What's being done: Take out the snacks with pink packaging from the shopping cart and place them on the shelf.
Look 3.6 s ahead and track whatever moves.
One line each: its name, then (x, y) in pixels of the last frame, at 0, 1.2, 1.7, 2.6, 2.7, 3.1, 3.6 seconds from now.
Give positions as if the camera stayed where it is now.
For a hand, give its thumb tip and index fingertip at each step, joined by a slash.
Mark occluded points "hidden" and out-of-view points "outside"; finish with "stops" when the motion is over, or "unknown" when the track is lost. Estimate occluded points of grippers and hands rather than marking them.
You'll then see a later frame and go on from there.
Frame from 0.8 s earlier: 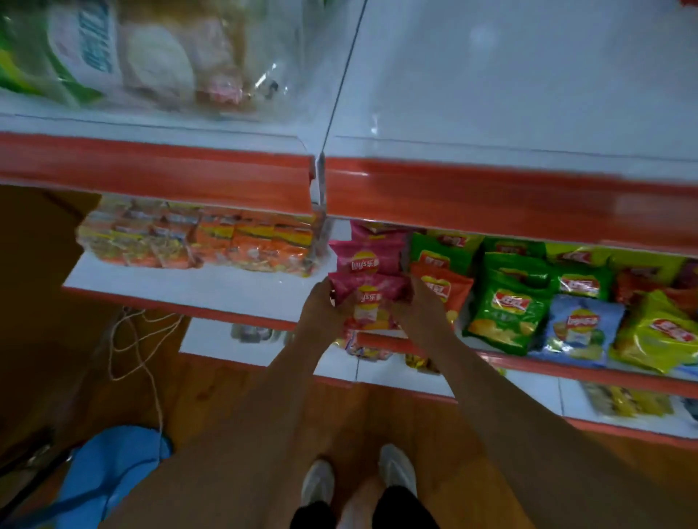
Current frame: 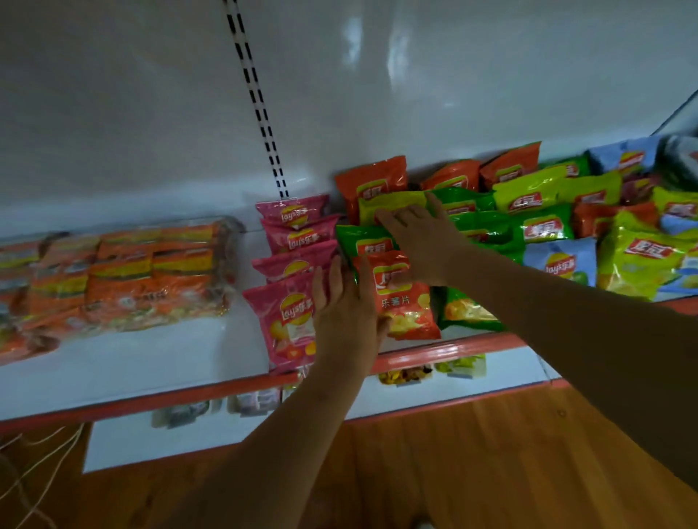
left hand: (396, 319)/(364, 257) (460, 332)/(424, 261) (460, 304)/(416, 249) (625, 310)/(647, 279) (606, 318)/(629, 285) (662, 313)/(673, 281) outside
right hand: (386, 282)/(378, 211) (498, 225)/(488, 190) (470, 261)/(463, 200) unknown

